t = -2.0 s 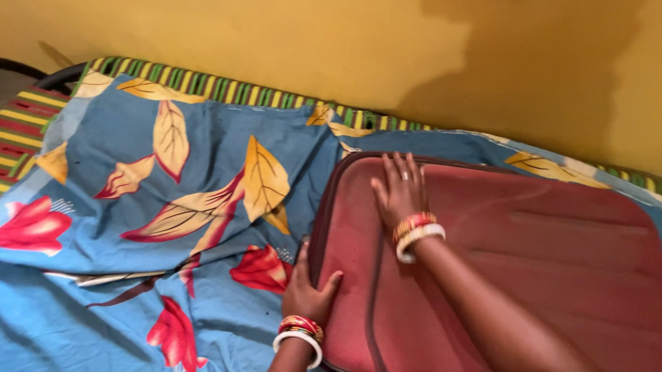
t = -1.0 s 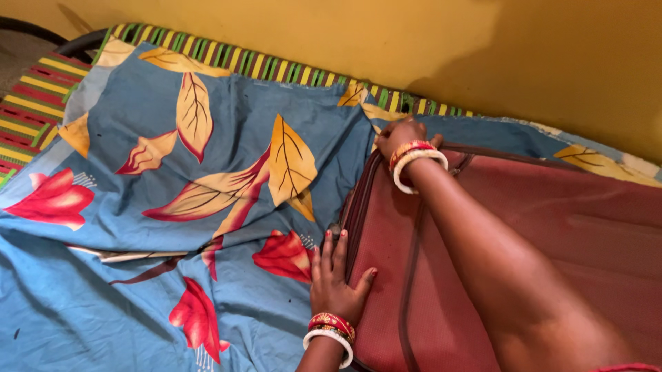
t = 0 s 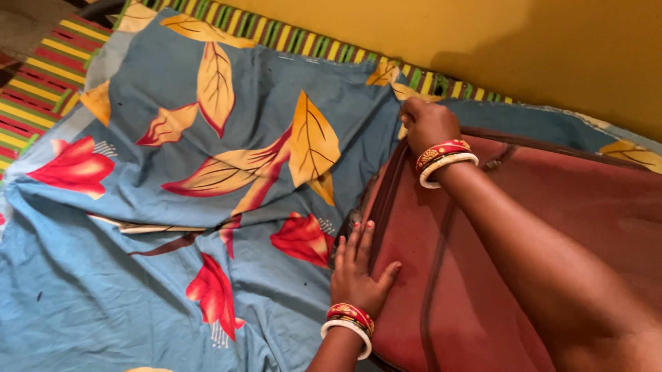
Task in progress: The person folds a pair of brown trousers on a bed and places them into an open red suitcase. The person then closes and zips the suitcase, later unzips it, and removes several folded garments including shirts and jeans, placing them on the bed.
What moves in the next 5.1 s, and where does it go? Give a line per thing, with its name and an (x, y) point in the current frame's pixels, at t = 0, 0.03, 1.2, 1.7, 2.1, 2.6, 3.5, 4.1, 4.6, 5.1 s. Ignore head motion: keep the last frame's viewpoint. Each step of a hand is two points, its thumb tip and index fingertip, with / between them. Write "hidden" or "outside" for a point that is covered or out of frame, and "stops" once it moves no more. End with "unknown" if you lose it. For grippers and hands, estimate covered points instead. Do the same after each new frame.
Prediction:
red suitcase: (528, 262) (528, 264) (571, 305) (567, 302) (566, 300) (583, 308) (569, 299) (558, 298) (543, 289) (563, 324)
left hand: (398, 268)/(368, 225) (397, 268)/(368, 224) (396, 184)/(384, 164) (431, 126)/(435, 119) (400, 125)/(404, 125) (403, 117)/(401, 119) (334, 221)/(342, 211) (326, 247)/(338, 230) (315, 302)/(326, 282) (321, 298)/(326, 287)
right hand: (406, 114)/(404, 114) (406, 114)/(404, 113) (446, 260)/(460, 222) (443, 261)/(455, 223) (442, 262)/(460, 224) (406, 213)/(431, 170) (403, 211)/(424, 172) (402, 209)/(424, 169) (402, 207)/(423, 169) (390, 258)/(410, 223)

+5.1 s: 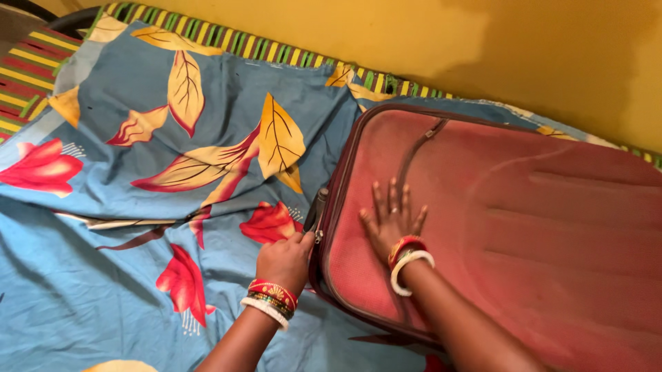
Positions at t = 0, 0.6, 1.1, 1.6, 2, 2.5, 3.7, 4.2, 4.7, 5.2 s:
red suitcase: (502, 243) (515, 245) (508, 241) (508, 251) (510, 239) (498, 232) (504, 238) (513, 240) (501, 241) (496, 241)
left hand: (304, 248)/(309, 240) (301, 277)/(306, 269) (301, 277)/(304, 275) (298, 274)/(300, 272) (307, 290)/(303, 288) (322, 246)/(313, 244) (315, 273)/(311, 265) (324, 290)/(320, 277) (320, 284)/(297, 274) (305, 277)/(303, 252)
right hand: (362, 210)/(377, 182) (358, 311)/(366, 267) (372, 321)/(368, 276) (337, 300)/(334, 291) (314, 264)/(307, 280) (322, 277)/(324, 285) (371, 320)/(369, 281) (372, 316)/(370, 288) (355, 322)/(357, 274) (350, 319)/(350, 270)

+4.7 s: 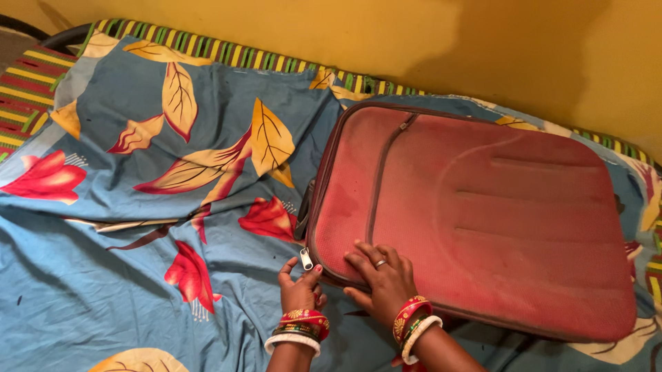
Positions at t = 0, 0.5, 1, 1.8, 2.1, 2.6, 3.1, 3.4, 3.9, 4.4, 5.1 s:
red suitcase: (468, 217) (464, 218) (469, 215) (469, 217) (470, 218) (469, 216) (455, 212) (464, 207) (459, 213) (460, 211) (448, 211)
left hand: (316, 269)/(295, 263) (303, 263)/(299, 241) (298, 279)/(300, 275) (362, 316)/(357, 308) (357, 320)/(354, 304) (370, 295)/(357, 252) (457, 291)/(430, 256) (466, 284)/(443, 247) (506, 281)/(474, 248) stops
right hand: (347, 293)/(347, 251) (343, 293)/(341, 251) (362, 293)/(345, 248) (364, 301)/(371, 306) (366, 301)/(368, 308) (413, 317)/(413, 318) (486, 336)/(487, 338) (569, 351)/(566, 352) (587, 343)/(581, 338) (593, 341)/(586, 332) (592, 323)/(581, 319)

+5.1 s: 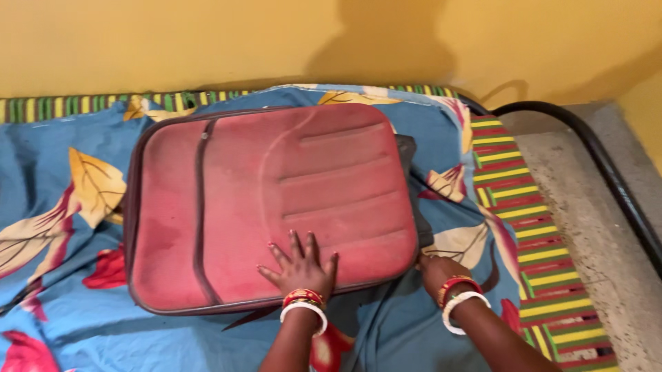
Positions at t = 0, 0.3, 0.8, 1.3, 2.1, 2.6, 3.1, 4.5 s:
red suitcase: (274, 207) (279, 207) (286, 210) (287, 209) (279, 208) (274, 210) (277, 212) (262, 212)
left hand: (335, 255)/(308, 232) (339, 257)/(310, 234) (350, 250)/(318, 236) (368, 250)/(340, 228) (396, 272)/(368, 237) (413, 273)/(372, 225) (417, 271)/(374, 223) (273, 284)/(236, 260)
right hand: (424, 265)/(420, 264) (423, 274)/(423, 271) (429, 273)/(426, 274) (428, 266)/(426, 268) (424, 250)/(418, 251) (406, 191)/(401, 192) (400, 184)/(403, 183) (375, 218)/(397, 183)

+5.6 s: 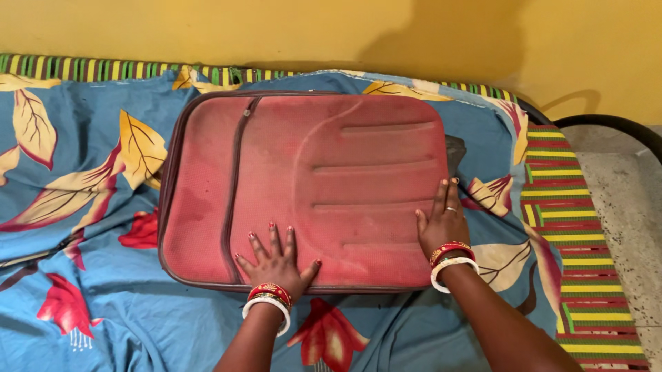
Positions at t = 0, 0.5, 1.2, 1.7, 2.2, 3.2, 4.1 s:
red suitcase: (306, 190) (306, 190) (306, 190) (306, 186) (313, 188) (317, 189) (321, 189)
left hand: (318, 263)/(288, 226) (318, 260)/(288, 224) (317, 260)/(289, 223) (319, 261)/(291, 223) (318, 262)/(290, 225) (424, 304)/(423, 253) (444, 286)/(438, 236)
right hand: (418, 210)/(447, 178) (417, 209)/(446, 179) (450, 198)/(470, 181) (458, 189)/(457, 177) (455, 193)/(454, 190) (465, 189)/(458, 185) (460, 204)/(458, 198)

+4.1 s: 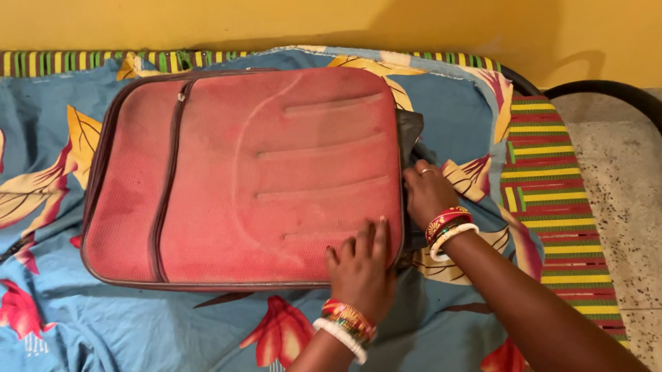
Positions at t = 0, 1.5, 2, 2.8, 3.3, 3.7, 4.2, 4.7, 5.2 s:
left hand: (388, 274)/(379, 220) (353, 277)/(336, 233) (300, 299)/(300, 290) (269, 293)/(273, 289) (219, 297)/(217, 300) (200, 294)/(199, 298) (263, 296)/(264, 294) (250, 291)/(238, 285) (294, 300)/(294, 284)
right hand: (411, 184)/(407, 177) (375, 293)/(381, 294) (310, 301)/(317, 300) (258, 266)/(272, 236) (263, 267)/(276, 237) (262, 267)/(276, 237) (265, 268)/(280, 236) (264, 273)/(274, 247) (295, 293)/(303, 291)

